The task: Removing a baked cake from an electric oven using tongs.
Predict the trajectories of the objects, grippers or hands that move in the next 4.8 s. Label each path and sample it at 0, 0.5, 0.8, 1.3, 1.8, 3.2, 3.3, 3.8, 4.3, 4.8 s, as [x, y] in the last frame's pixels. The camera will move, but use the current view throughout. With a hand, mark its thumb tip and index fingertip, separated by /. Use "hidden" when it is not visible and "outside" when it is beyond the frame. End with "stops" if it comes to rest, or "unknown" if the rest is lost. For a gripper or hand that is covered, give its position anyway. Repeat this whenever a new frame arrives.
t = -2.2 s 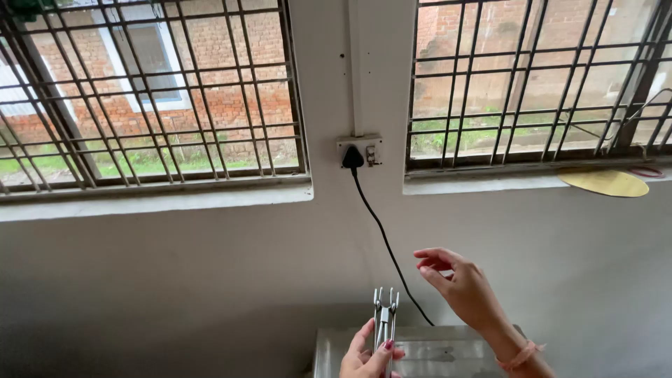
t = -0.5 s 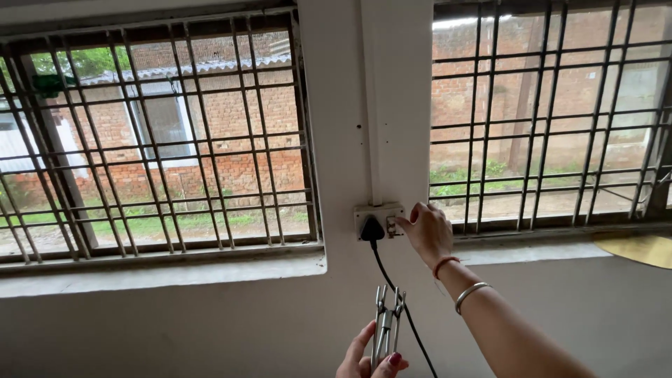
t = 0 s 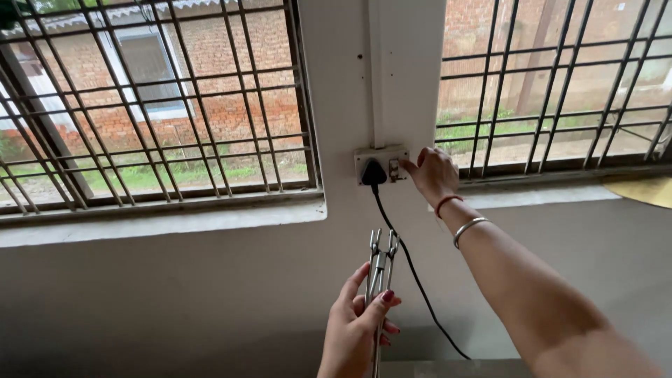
metal tongs: [378, 294] [371, 308] [371, 310] [371, 317] [375, 326] outside outside outside outside outside
left hand: [385, 293]/[366, 267] [383, 296]/[362, 272] [382, 300]/[361, 277] [382, 310]/[361, 281] [384, 318]/[364, 291] outside outside outside outside outside
right hand: [399, 163]/[419, 168] [400, 150]/[419, 157] [394, 157]/[415, 162] [392, 156]/[415, 158] [398, 156]/[416, 168] outside outside outside outside outside

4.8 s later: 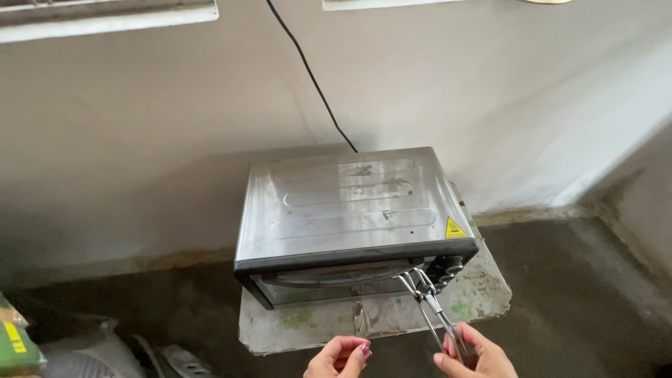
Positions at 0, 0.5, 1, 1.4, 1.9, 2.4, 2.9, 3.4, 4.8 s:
metal tongs: [439, 320] [446, 317] [431, 292] [465, 249] [449, 260] [400, 281] [405, 306] [396, 302] hidden
left hand: [363, 343]/[363, 345] [402, 346]/[400, 344] [373, 307]/[373, 301] [360, 282]/[366, 285] [371, 285]/[377, 285] [362, 289]/[365, 292] [355, 306]/[360, 306] [339, 280]/[349, 274] [346, 265]/[341, 252]
right hand: [439, 356]/[450, 348] [447, 355]/[463, 353] [423, 313]/[434, 320] [449, 268]/[460, 272] [434, 272]/[446, 273] [411, 290]/[416, 294] [404, 327]/[414, 327] [395, 325]/[403, 321] unknown

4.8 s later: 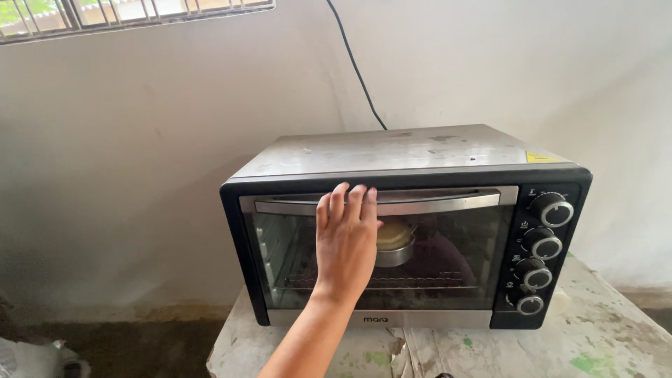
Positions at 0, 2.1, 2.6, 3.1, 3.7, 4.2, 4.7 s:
metal tongs: hidden hidden hidden [536, 367] [406, 187] [411, 189] [409, 200]
left hand: [378, 219]/[369, 190] [374, 194]/[370, 221] [380, 194]/[374, 223] [385, 194]/[377, 224] [387, 202]/[384, 228] [386, 211]/[385, 235] [383, 223]/[384, 245]

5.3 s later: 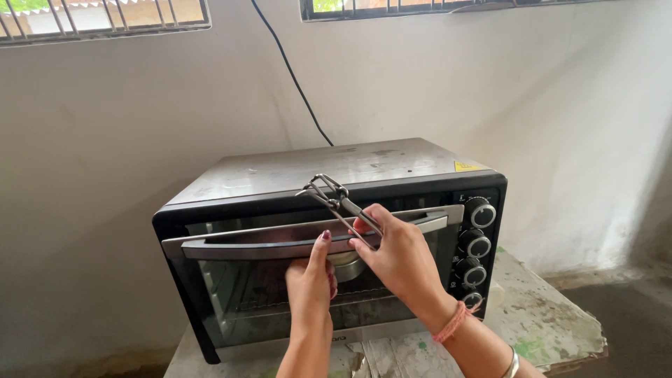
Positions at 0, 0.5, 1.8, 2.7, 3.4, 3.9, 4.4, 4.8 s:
metal tongs: [350, 213] [345, 199] [460, 362] [464, 361] [458, 359] [457, 360] [458, 356] [460, 346]
glass oven door with steel handle: [320, 281] [321, 270] [341, 275] stops
black and silver oven timer knob: [472, 300] [472, 300] [472, 300] [481, 286] [477, 284] [478, 282] [478, 284] [482, 296]
left hand: [326, 235]/[330, 256] [325, 213]/[323, 240] [458, 329]/[469, 333] [465, 328]/[479, 334] [455, 325]/[471, 332] [454, 325]/[469, 333] [456, 324]/[470, 331] [459, 328]/[471, 333]
right hand: [353, 240]/[364, 225] [351, 221]/[359, 208] [498, 324]/[502, 314] [465, 286]/[489, 288] [463, 288]/[486, 283] [464, 284]/[488, 282] [464, 284]/[490, 279] [475, 271]/[499, 262]

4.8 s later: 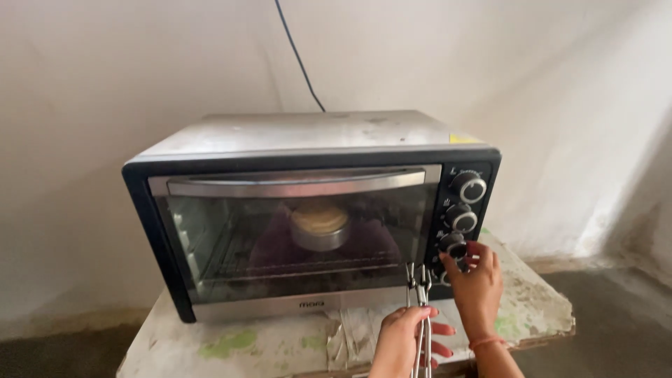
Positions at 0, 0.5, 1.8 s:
metal tongs: [421, 325] [420, 314] [417, 300]
right hand: [444, 255]/[468, 247] [443, 257]/[468, 248] [453, 233]/[481, 219]

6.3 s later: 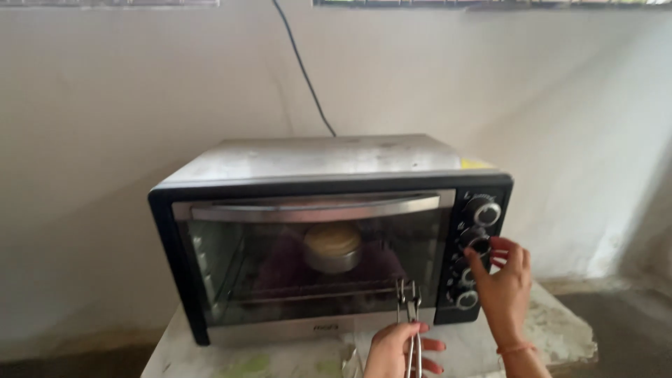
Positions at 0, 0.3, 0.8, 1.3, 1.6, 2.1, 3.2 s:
metal tongs: [411, 336] [407, 352] [397, 339] [415, 295] [436, 285] [448, 300] [461, 316]
glass oven door with steel handle: [317, 269] [317, 269] [317, 269] [317, 269] [317, 269] [317, 269] [327, 284]
left hand: [413, 326]/[426, 332] [406, 334]/[421, 340] [391, 307]/[399, 313] [375, 279]/[379, 286] [329, 236]/[335, 238] [302, 237]/[308, 237] [318, 213]/[326, 230]
right hand: [470, 251]/[498, 241] [471, 252]/[493, 247] [427, 308]/[435, 295] [402, 325]/[415, 302] [417, 314]/[422, 299] [433, 334]/[436, 329] [445, 343]/[457, 334]

